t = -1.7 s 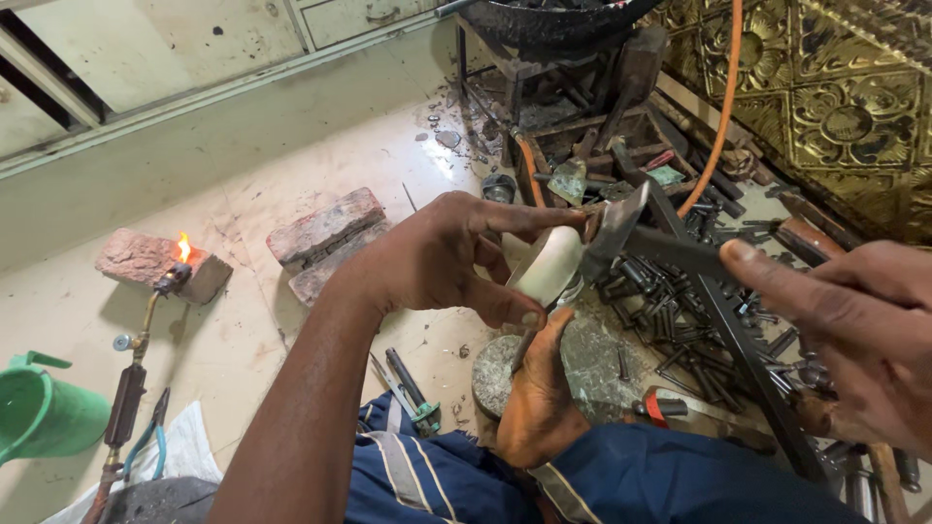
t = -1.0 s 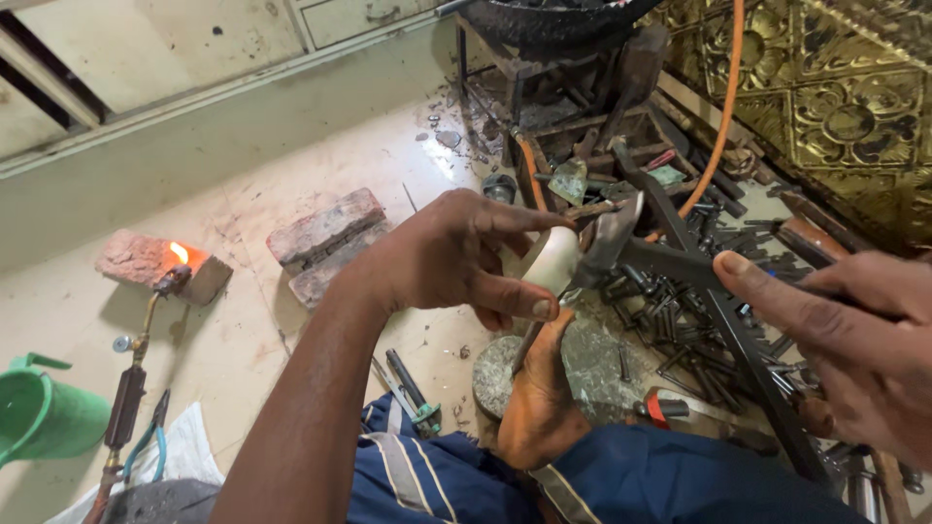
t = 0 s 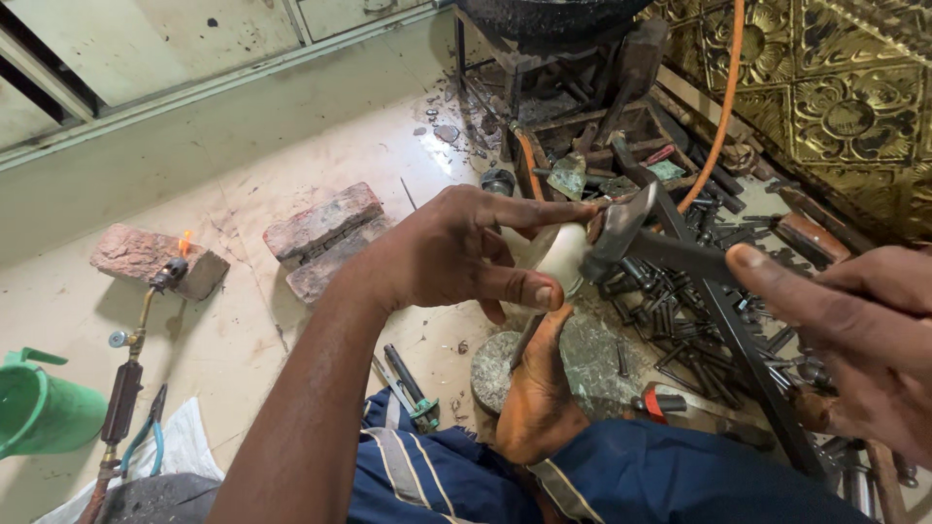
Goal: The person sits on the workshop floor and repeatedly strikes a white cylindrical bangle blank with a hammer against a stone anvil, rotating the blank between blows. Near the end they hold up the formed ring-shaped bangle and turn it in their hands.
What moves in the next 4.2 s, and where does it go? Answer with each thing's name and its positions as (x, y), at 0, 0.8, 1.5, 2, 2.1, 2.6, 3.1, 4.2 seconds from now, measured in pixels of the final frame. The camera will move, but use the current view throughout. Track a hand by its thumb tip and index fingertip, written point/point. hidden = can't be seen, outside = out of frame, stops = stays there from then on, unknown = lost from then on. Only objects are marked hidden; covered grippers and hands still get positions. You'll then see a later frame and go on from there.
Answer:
white ring-shaped bangle: (562, 261) (547, 261) (547, 261) (551, 259) (551, 259) (553, 259) (552, 254) (543, 263)
steel hammer with dark handle: (679, 255) (668, 251) (663, 255) (666, 254) (710, 226) (711, 227) (683, 243) (664, 259)
left hand: (550, 289)/(590, 213) (526, 304)/(565, 220) (538, 292)/(553, 229) (543, 280)/(556, 245) (544, 280)/(556, 255) (547, 277)/(555, 262) (551, 270)/(554, 267) (533, 311)/(574, 212)
right hand: (795, 336)/(744, 269) (789, 316)/(748, 269) (783, 330)/(734, 278) (784, 346)/(741, 278) (787, 345)/(738, 278) (796, 347)/(744, 304) (797, 321)/(751, 273) (800, 339)/(756, 295)

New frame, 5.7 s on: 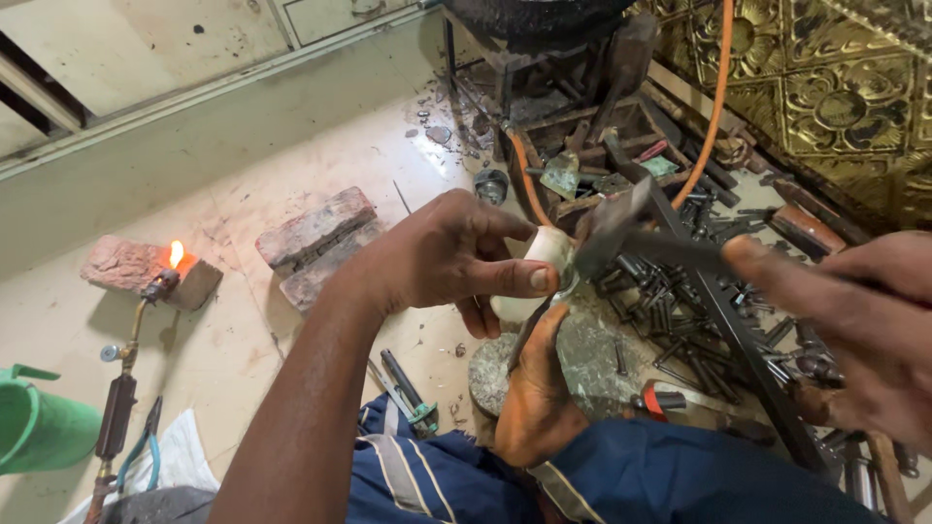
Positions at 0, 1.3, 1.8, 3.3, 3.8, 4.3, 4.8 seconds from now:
steel hammer with dark handle: (673, 249) (693, 229) (709, 220) (664, 257) stops
left hand: (546, 277)/(550, 264) (518, 326)/(566, 216) (524, 316)/(554, 217) (548, 288)/(555, 263) (522, 335)/(577, 218) (532, 329)/(585, 216) (530, 311)/(576, 213)
right hand: (803, 335)/(774, 303) (769, 336)/(733, 281) (782, 329)/(742, 272) (794, 350)/(748, 283) (776, 351)/(732, 292) (763, 319)/(738, 277) (778, 332)/(729, 267)

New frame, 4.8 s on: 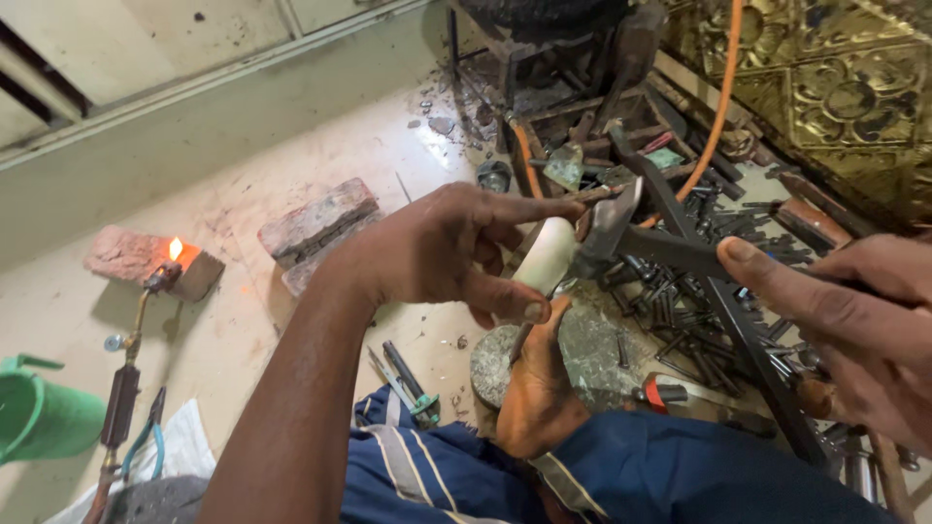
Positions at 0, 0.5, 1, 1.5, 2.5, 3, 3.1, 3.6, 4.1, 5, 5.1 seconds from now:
white ring-shaped bangle: (546, 258) (547, 256) (539, 250) (452, 414) outside outside outside outside outside outside outside
steel hammer with dark handle: (670, 249) (677, 245) (699, 233) outside outside stops
left hand: (533, 303)/(580, 203) (542, 298)/(575, 211) (531, 266)/(551, 218) (406, 374)/(486, 367) outside/(573, 484) outside/(579, 515) outside/(580, 513) outside/(590, 512) outside/(580, 507) outside/(561, 512) outside/(562, 513)
right hand: (783, 326)/(735, 260) (809, 327)/(757, 274) (781, 284)/(769, 261) outside/(602, 514) outside/(606, 488) outside/(612, 510) outside/(609, 513) outside/(600, 508) outside/(593, 506) outside/(583, 523) outside

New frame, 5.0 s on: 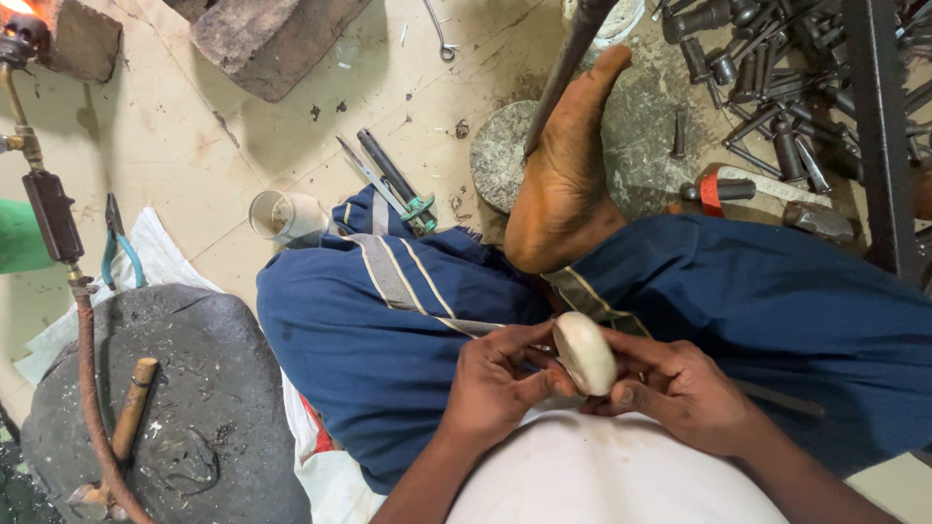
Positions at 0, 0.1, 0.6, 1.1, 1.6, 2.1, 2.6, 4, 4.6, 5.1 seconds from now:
white ring-shaped bangle: (584, 354) (586, 352) (589, 349) (590, 342) (587, 368) (237, 25) outside outside outside outside
steel hammer with dark handle: (772, 396) (772, 396) (772, 396) (772, 396) (734, 307) (707, 244) (688, 200) outside outside outside
left hand: (575, 382)/(562, 325) (578, 385)/(563, 326) (587, 389)/(565, 331) (576, 381)/(556, 334) (543, 433)/(573, 298) (295, 154)/outside outside unknown
right hand: (614, 389)/(585, 335) (612, 389)/(582, 343) (617, 377)/(585, 370) (605, 384)/(590, 363) (635, 405)/(596, 401) (671, 288)/(681, 241) (780, 200)/(818, 151) (838, 184)/(920, 37) (824, 213)/(872, 84) (826, 220)/(871, 81)

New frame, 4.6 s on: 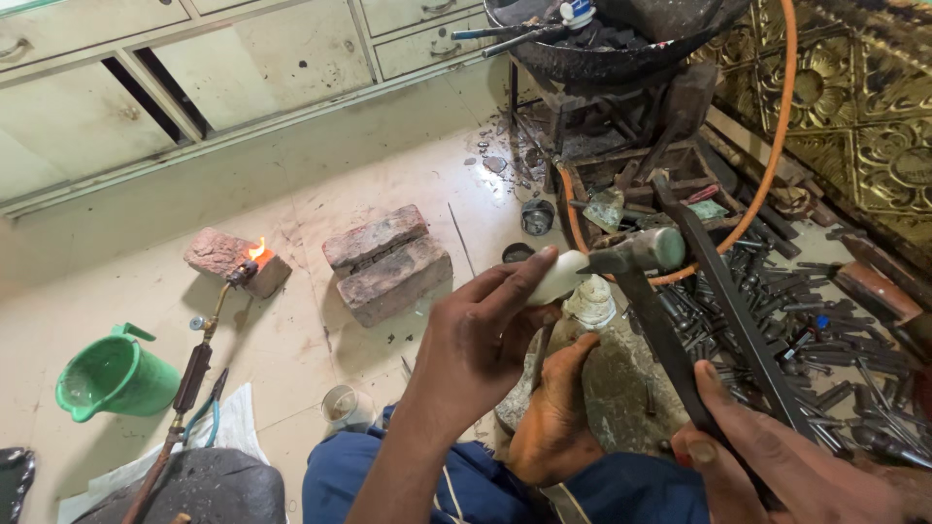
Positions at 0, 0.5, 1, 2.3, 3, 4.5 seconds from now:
steel hammer with dark handle: (654, 319) (639, 321) (629, 330) (656, 330) stops
right hand: (714, 459)/(717, 380) (711, 462)/(706, 377) (706, 475)/(700, 401) (689, 483)/(683, 400) (720, 479)/(701, 402) (718, 457)/(723, 387)

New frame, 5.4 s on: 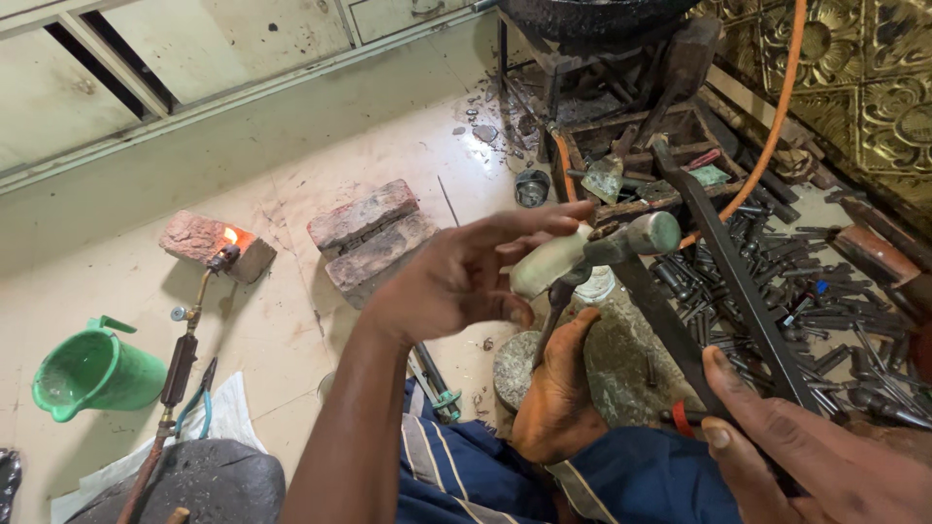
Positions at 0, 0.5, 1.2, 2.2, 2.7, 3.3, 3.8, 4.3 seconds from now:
left hand: (532, 314)/(566, 224) (502, 302)/(578, 230) (484, 298)/(569, 228) (507, 310)/(580, 228) (525, 308)/(594, 225) (534, 313)/(593, 228) (545, 302)/(591, 229) (557, 289)/(584, 228)
right hand: (714, 442)/(719, 364) (742, 460)/(707, 380) (706, 437)/(710, 365) (706, 439)/(703, 375) (708, 440)/(706, 379) (715, 443)/(716, 379) (709, 445)/(711, 376) (717, 453)/(719, 375)

